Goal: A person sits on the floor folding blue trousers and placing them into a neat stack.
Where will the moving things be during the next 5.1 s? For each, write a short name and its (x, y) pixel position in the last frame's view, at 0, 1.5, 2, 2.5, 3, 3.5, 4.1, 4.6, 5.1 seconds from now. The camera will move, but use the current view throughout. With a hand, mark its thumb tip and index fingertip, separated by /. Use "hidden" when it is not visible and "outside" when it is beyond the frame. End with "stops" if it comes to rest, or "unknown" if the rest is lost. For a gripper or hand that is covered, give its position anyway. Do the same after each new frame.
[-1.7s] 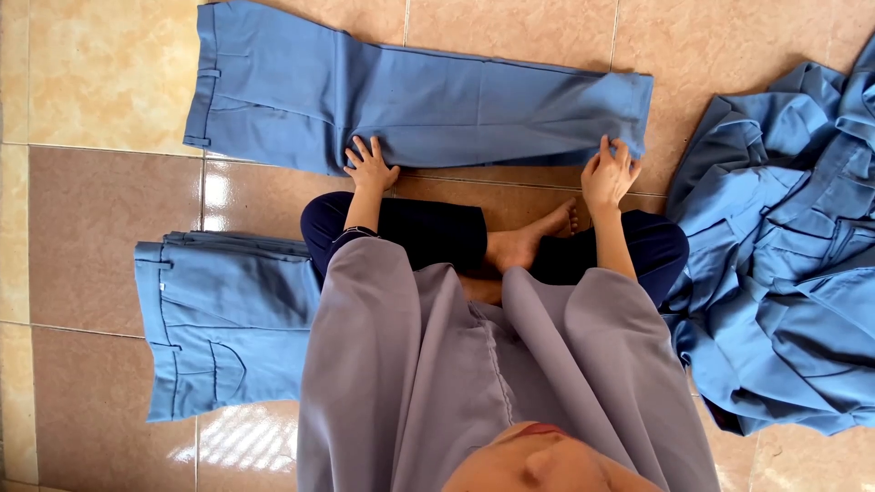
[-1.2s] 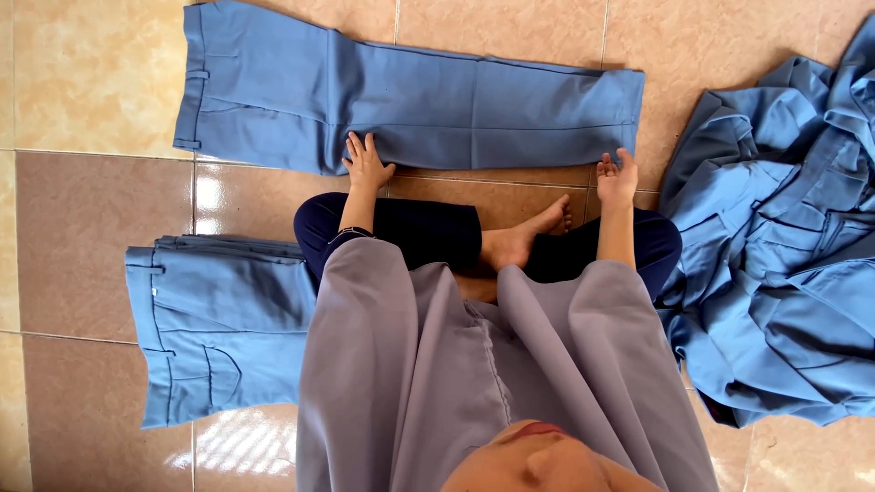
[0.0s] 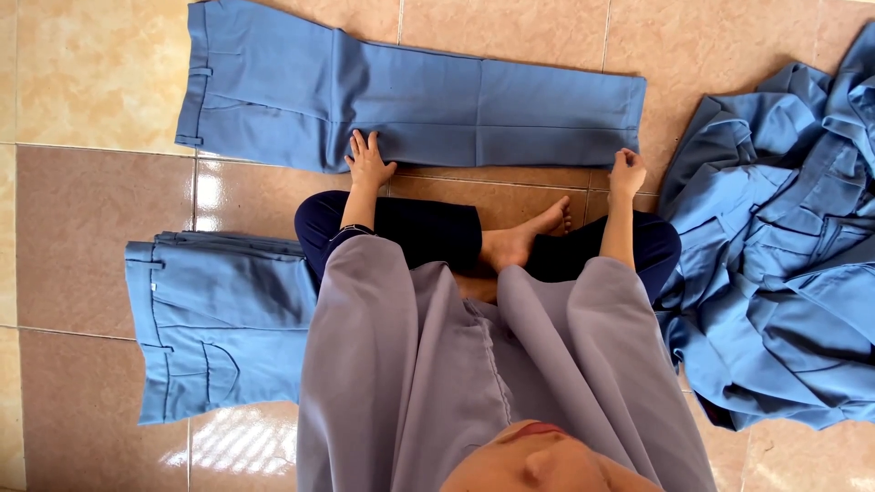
blue trousers with flap pocket: (399, 101) (424, 102) (415, 101) (415, 102) (444, 105) (418, 102) (403, 103) stops
left hand: (394, 164)/(374, 132) (406, 175)/(392, 138) (400, 172)/(395, 159) (396, 168)/(393, 156) (413, 161)/(403, 151) (401, 126)/(411, 129) (413, 145)/(408, 131) (409, 148)/(390, 120) (413, 150)/(392, 121)
right hand: (618, 151)/(621, 149) (661, 146)/(667, 154) (553, 175)/(564, 160) (566, 162)/(568, 160) (595, 167)/(605, 155) (469, 151)/(484, 131) (413, 185)/(413, 164) (534, 157)/(543, 145) (552, 150)/(552, 143)

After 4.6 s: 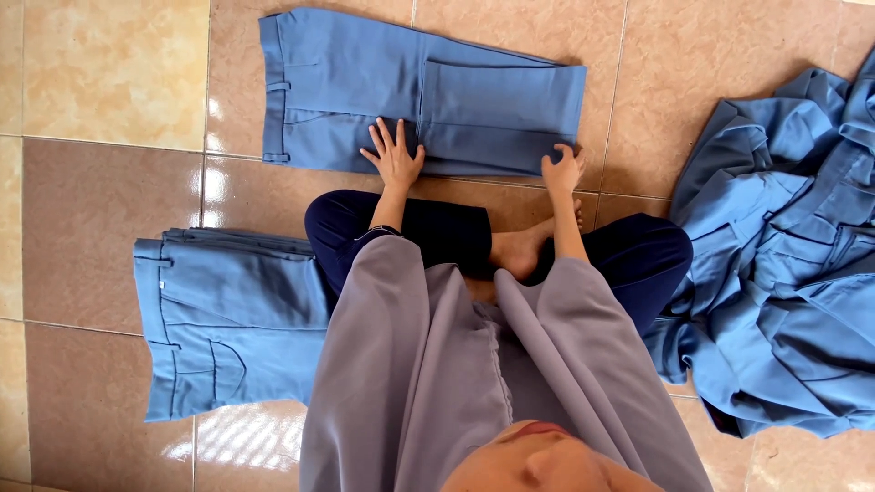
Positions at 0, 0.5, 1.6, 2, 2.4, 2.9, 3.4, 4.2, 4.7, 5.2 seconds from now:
blue trousers with flap pocket: (416, 98) (419, 100) (525, 116) (526, 119) (538, 117) (508, 111) (507, 107) (474, 91) (480, 94) (487, 101)
left hand: (420, 147)/(400, 119) (424, 149)/(402, 120) (425, 151)/(421, 134) (430, 153)/(416, 134) (428, 134)/(427, 126) (435, 132)/(444, 135) (434, 139)/(425, 127) (420, 135)/(414, 129) (446, 168)/(437, 157) (437, 156)/(423, 148)
right hand: (545, 158)/(555, 146) (565, 152)/(564, 145) (582, 124)/(582, 109) (541, 166)/(551, 135) (561, 125)/(559, 118) (437, 158)/(431, 144) (523, 142)/(528, 117) (524, 133)/(536, 118) (521, 161)/(548, 145) (510, 156)/(527, 146)

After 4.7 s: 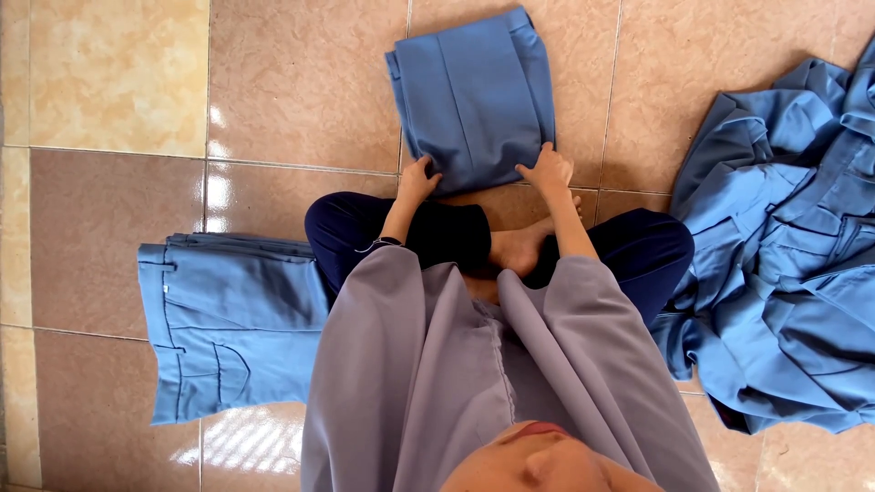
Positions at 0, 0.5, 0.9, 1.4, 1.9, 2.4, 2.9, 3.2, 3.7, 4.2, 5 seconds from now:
blue trousers with flap pocket: (473, 101) (480, 108) (479, 108) (480, 111) (480, 111) (481, 112) (484, 115) (531, 86) (512, 105) (514, 103) (490, 111)
left hand: (441, 175)/(432, 164) (432, 164)/(417, 156) (433, 159)/(412, 151) (441, 176)/(429, 165) (433, 167)/(420, 168) (427, 160)/(403, 135) (475, 165)/(458, 138) (519, 150)/(534, 148) (426, 145)/(429, 140) (458, 161)/(447, 155) (461, 125)/(450, 118)
right hand: (516, 167)/(544, 150) (503, 163)/(522, 151) (498, 166)/(510, 151) (503, 178)/(506, 166) (501, 166)/(512, 160) (518, 164)/(556, 153) (521, 161)/(542, 136) (517, 120)/(534, 85) (443, 188)/(452, 158) (558, 151)/(586, 128) (501, 170)/(504, 137)

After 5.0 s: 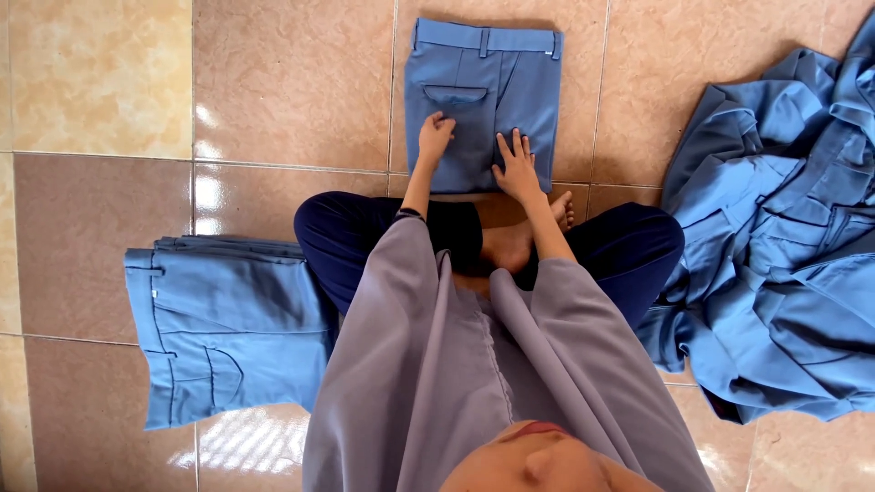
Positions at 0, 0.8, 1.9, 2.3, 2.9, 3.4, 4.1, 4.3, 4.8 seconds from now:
left hand: (454, 121)/(442, 114) (446, 82)/(444, 94) (435, 109)/(413, 104) (456, 128)/(459, 103) (442, 116)/(441, 98) (412, 138)/(401, 134) (412, 137)/(396, 135) (415, 136)/(399, 131) (423, 133)/(409, 134)
right hand: (494, 166)/(497, 133) (488, 167)/(493, 133) (485, 170)/(489, 135) (485, 168)/(489, 134) (488, 165)/(492, 132) (528, 140)/(543, 128) (537, 138)/(541, 140) (539, 133)/(545, 135) (530, 150)/(537, 149)

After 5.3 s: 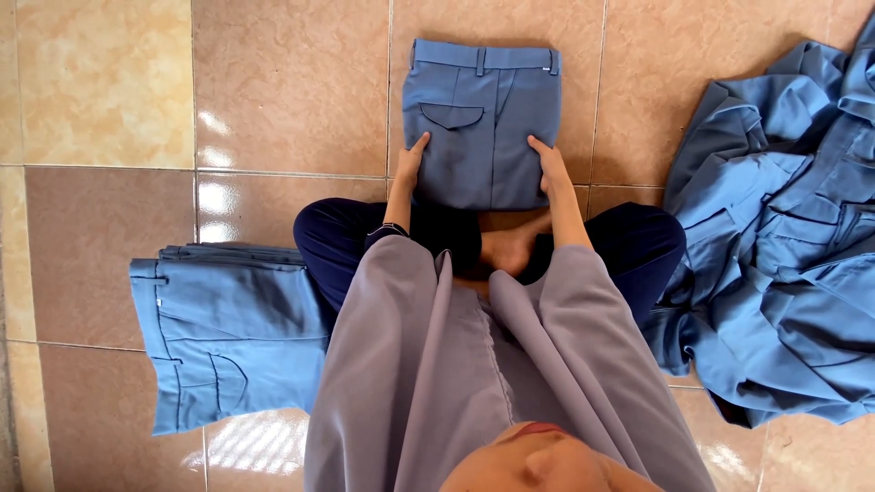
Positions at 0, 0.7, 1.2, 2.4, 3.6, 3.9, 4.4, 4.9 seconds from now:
blue trousers with flap pocket: (481, 126) (453, 117) (287, 206) (271, 322) (261, 321) (251, 304) stops
left hand: (431, 129)/(421, 141) (352, 135)/(345, 127) (182, 332)/(182, 320) (292, 392)/(286, 388) (250, 351)/(213, 370) (240, 346)/(202, 361) (243, 273)/(199, 275) (374, 177)/(339, 151)
right hand: (523, 129)/(541, 135) (518, 100)/(524, 86) (328, 172)/(314, 146) (266, 305)/(257, 292) (236, 365)/(201, 349) (234, 357)/(203, 339) (242, 279)/(215, 245) (397, 183)/(405, 139)

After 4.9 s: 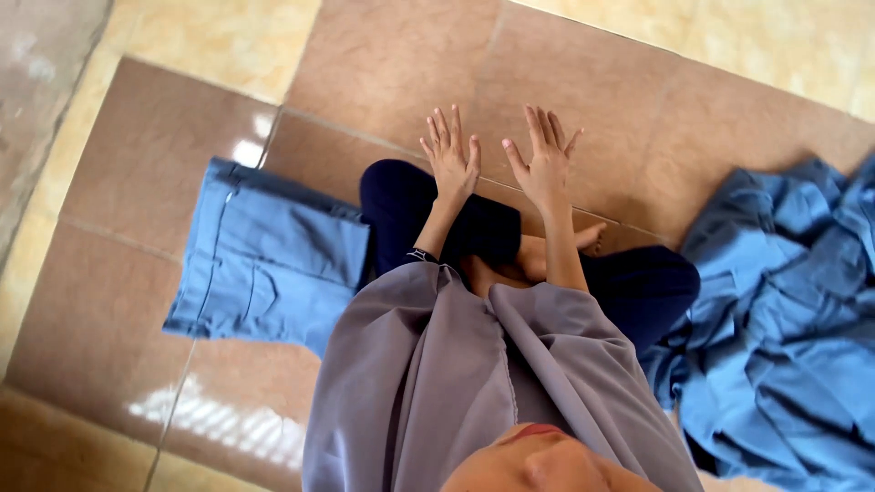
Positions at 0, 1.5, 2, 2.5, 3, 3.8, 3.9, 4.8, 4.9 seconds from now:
crumpled blue trousers: hidden (781, 419) (798, 406) (800, 384) (747, 347) (768, 293) (765, 268) (574, 131) (575, 130)
left hand: (475, 138)/(455, 105) (725, 353)/(731, 326) (770, 354)/(750, 317) (694, 304)/(700, 306) (688, 300)/(691, 304) (687, 253)/(691, 262) (677, 232)/(690, 230) (510, 182)/(500, 155) (510, 180)/(501, 155)
right hand: (504, 141)/(526, 106) (706, 355)/(754, 388) (742, 359)/(739, 366) (739, 330)/(767, 316) (687, 340)/(713, 335) (772, 301)/(785, 293) (761, 273)/(776, 263) (579, 188)/(592, 163) (576, 189)/(594, 160)

